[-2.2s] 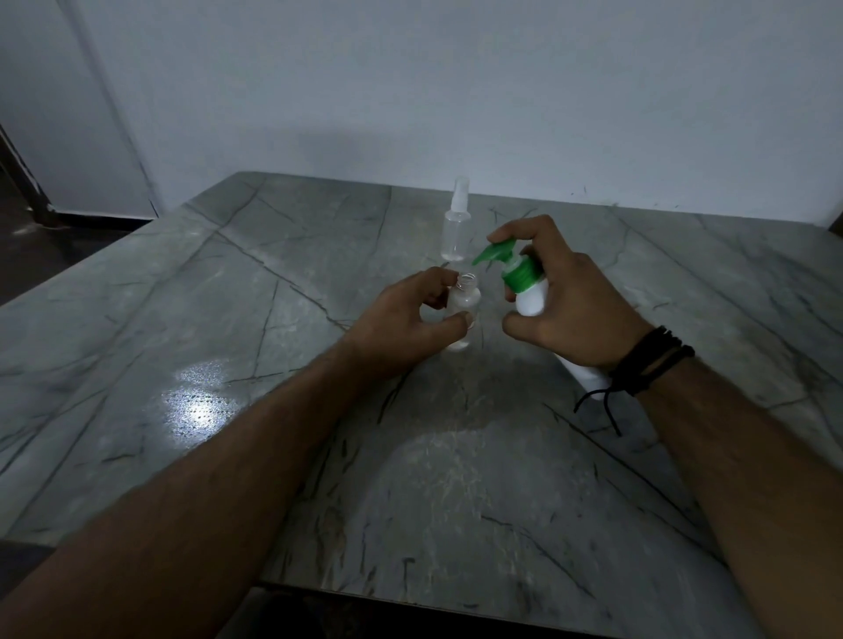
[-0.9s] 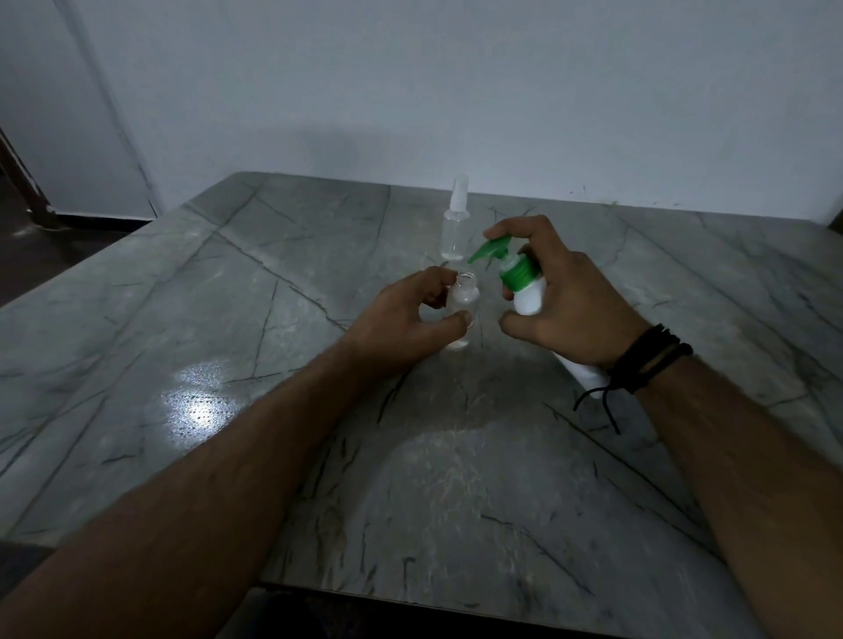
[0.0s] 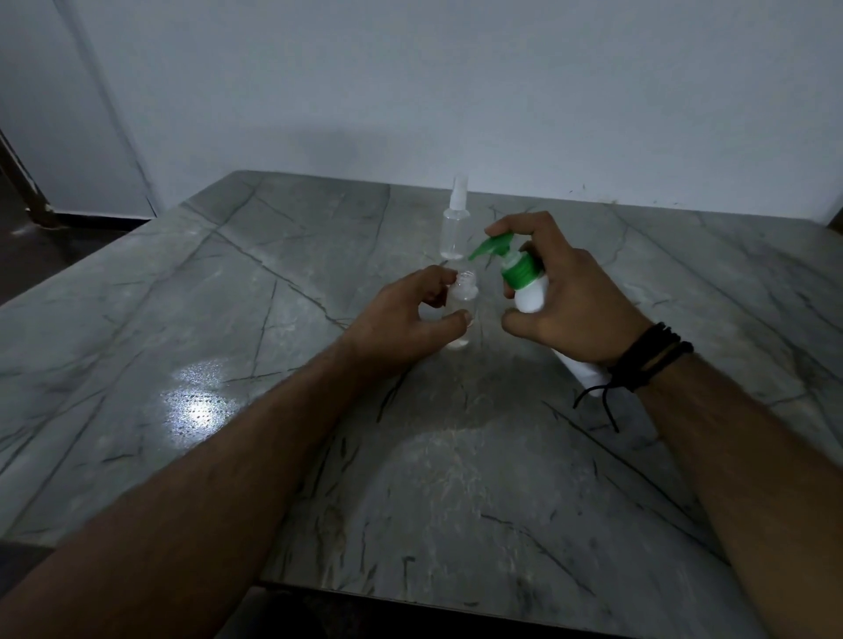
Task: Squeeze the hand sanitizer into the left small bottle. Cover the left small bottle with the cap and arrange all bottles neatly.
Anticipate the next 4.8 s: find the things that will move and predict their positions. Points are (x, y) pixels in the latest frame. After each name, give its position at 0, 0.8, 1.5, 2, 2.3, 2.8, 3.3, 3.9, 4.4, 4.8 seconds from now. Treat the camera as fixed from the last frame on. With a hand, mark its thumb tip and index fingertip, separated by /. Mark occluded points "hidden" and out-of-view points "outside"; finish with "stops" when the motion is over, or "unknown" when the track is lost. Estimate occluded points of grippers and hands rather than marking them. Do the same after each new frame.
white pump bottle with green top: (545, 312) (562, 293) (554, 271) (558, 267) (565, 267) stops
blue spray cap with tube: hidden hidden hidden hidden (424, 337) (427, 331) (376, 270) (402, 165) (444, 216) (464, 247)
left hand: (470, 313)/(463, 279) (469, 313)/(466, 282) (470, 313)/(464, 282) (472, 315)/(463, 278) (436, 301)/(440, 264) (442, 336)/(438, 314) (400, 272)/(385, 255) (422, 188)/(404, 155) (457, 236)/(442, 199) (470, 268)/(478, 235)
right hand: (500, 314)/(492, 235) (523, 266)/(558, 196) (507, 259)/(575, 202) (502, 279)/(586, 224) (574, 233)/(648, 207) (455, 329)/(489, 273) (439, 314)/(458, 282) (443, 313)/(460, 280) (438, 312)/(468, 274) (437, 312)/(460, 289)

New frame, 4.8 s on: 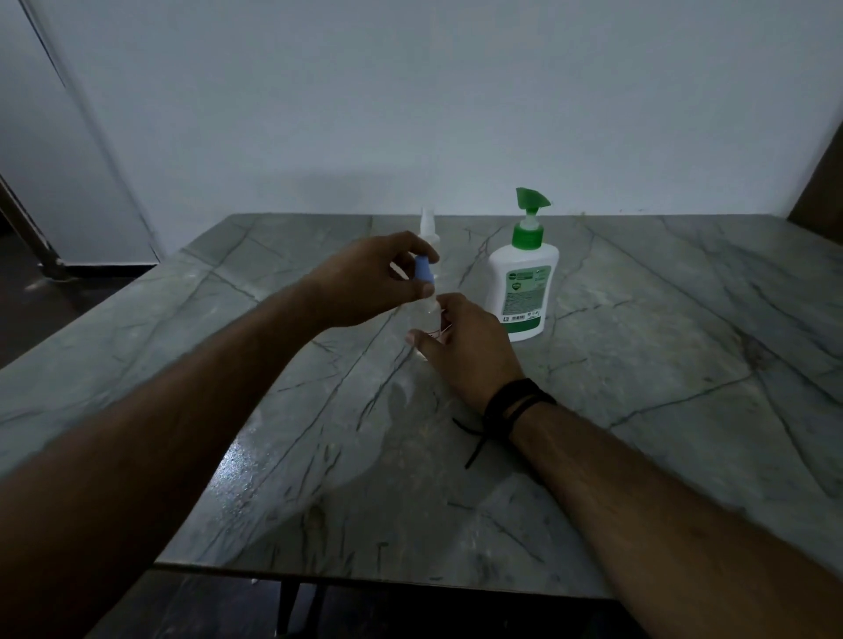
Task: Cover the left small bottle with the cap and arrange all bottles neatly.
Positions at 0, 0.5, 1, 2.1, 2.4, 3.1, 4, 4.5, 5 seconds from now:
small clear bottle with red lettering: (427, 323) (428, 322) (427, 324) (426, 324) (427, 323) (415, 323) (414, 323) (414, 326) (407, 318)
blue spray cap with tube: (423, 270) (429, 278) (428, 285) (425, 284) (425, 283) (411, 284) (410, 283) (413, 283) (405, 278)
left hand: (431, 288)/(436, 259) (444, 298)/(429, 285) (431, 302)/(446, 273) (441, 296)/(421, 294) (436, 296)/(423, 287) (423, 299)/(409, 289) (421, 298)/(407, 286) (427, 311)/(407, 290) (421, 327)/(399, 317)
right hand: (408, 329)/(428, 306) (408, 329)/(430, 316) (409, 329)/(430, 320) (410, 325)/(426, 308) (408, 327)/(422, 304) (511, 310)/(539, 254) (510, 302)/(536, 266) (486, 310)/(542, 271) (480, 311)/(538, 287)

